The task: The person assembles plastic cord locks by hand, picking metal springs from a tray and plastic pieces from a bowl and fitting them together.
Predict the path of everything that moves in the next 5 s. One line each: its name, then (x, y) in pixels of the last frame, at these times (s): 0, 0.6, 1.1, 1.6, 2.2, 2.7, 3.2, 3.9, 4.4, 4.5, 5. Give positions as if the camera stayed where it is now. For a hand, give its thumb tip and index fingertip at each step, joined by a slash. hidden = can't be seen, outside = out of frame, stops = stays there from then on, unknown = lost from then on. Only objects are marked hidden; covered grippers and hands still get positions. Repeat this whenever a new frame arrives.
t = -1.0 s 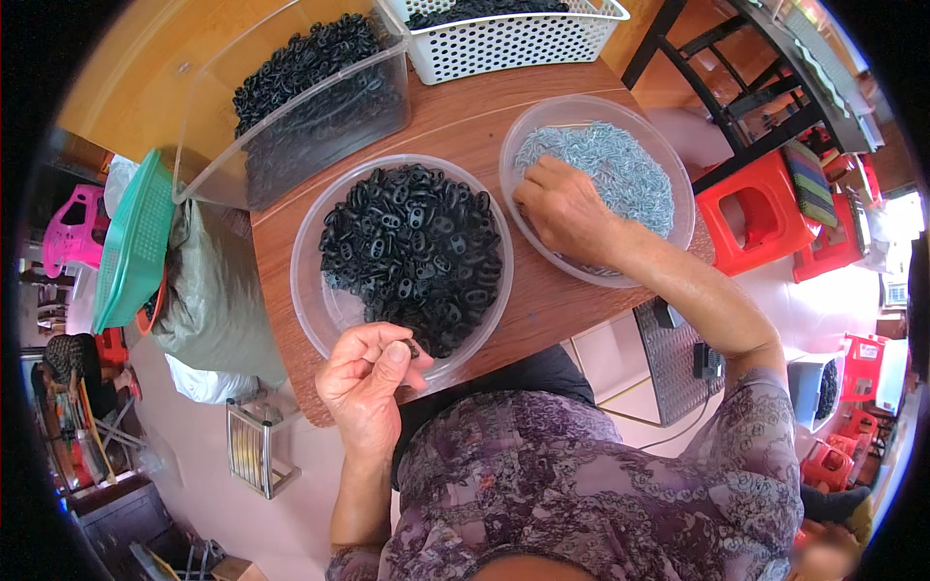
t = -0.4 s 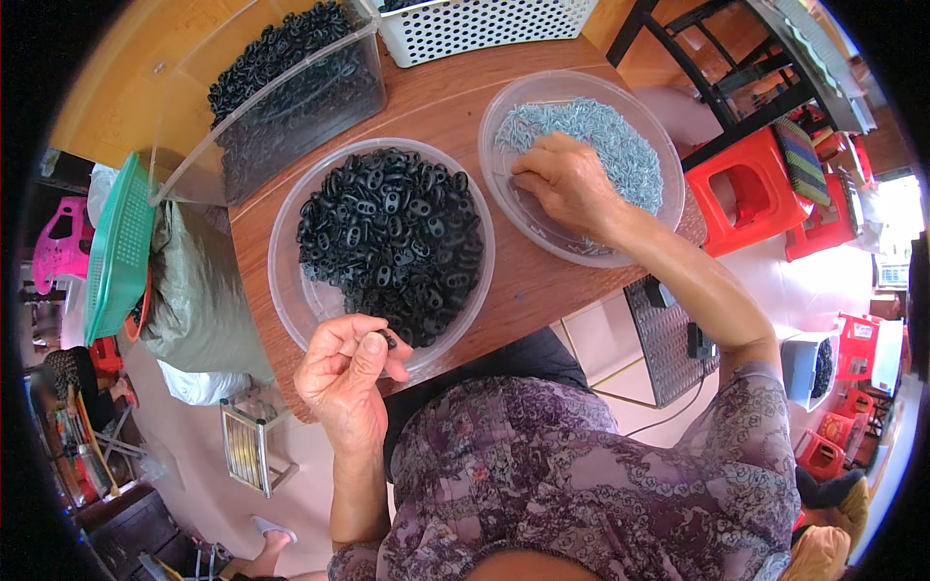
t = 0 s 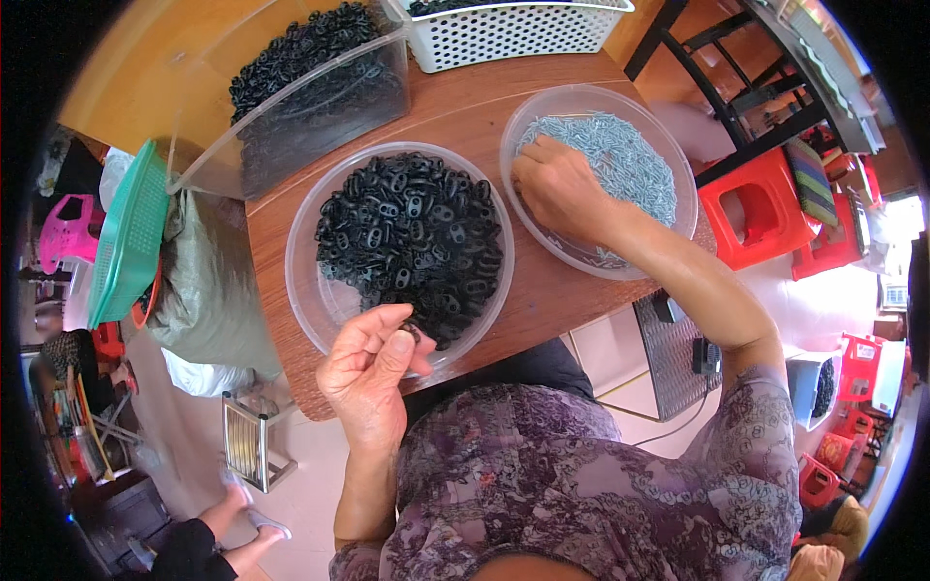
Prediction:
black plastic cord lock piece: (410, 333) (415, 307) (408, 314) (413, 317) (405, 321) (387, 310) (377, 312) (365, 316) (361, 307) (362, 305) (372, 310)
small metal spring: (512, 209) (468, 263) (418, 316) (419, 319) (404, 317) (392, 311) (382, 310) (369, 309) (364, 299) stops
left hand: (407, 333)/(402, 312) (413, 306)/(415, 294) (408, 318)/(403, 298) (413, 322)/(410, 304) (404, 321)/(397, 303) (389, 315)/(380, 295) (400, 331)/(394, 311) (364, 319)/(359, 296) (354, 307)/(353, 288) (354, 309)/(353, 290) (362, 313)/(344, 290)
right hand: (526, 179)/(527, 179) (486, 260)/(484, 252) (431, 309)/(423, 289) (428, 314)/(419, 294) (417, 315)/(406, 296) (410, 307)/(412, 302) (416, 324)/(426, 323) (396, 223)/(384, 221) (381, 264)/(372, 253) (380, 266)/(374, 259) (377, 269)/(373, 267)

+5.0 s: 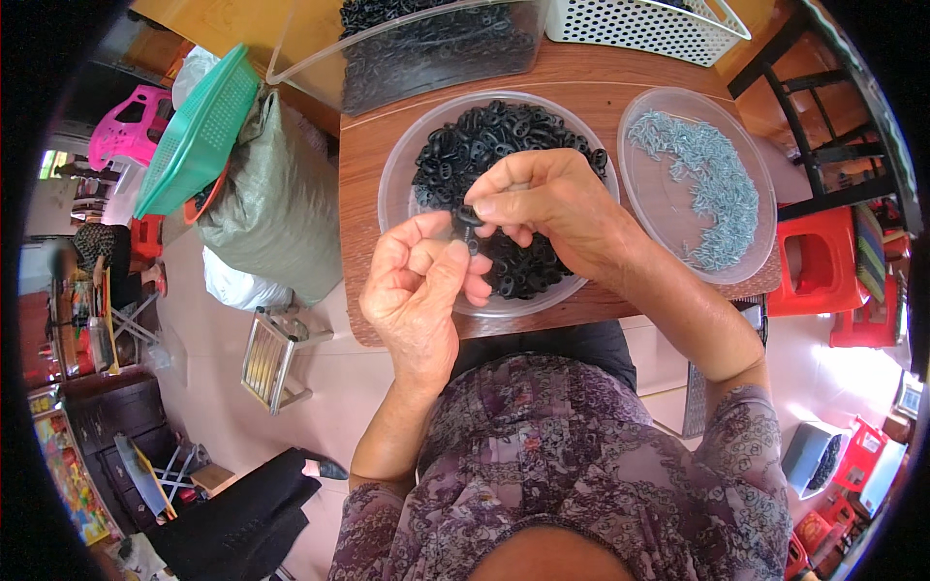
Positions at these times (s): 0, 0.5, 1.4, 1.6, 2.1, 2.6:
black plastic cord lock piece: (468, 216) (463, 221) (461, 228) (460, 230) (465, 236) (466, 236)
right hand: (482, 203)/(475, 202) (476, 219)/(470, 212) (478, 226)/(469, 221) (477, 229)/(468, 224) (488, 233)/(481, 233) (484, 255)/(478, 228)

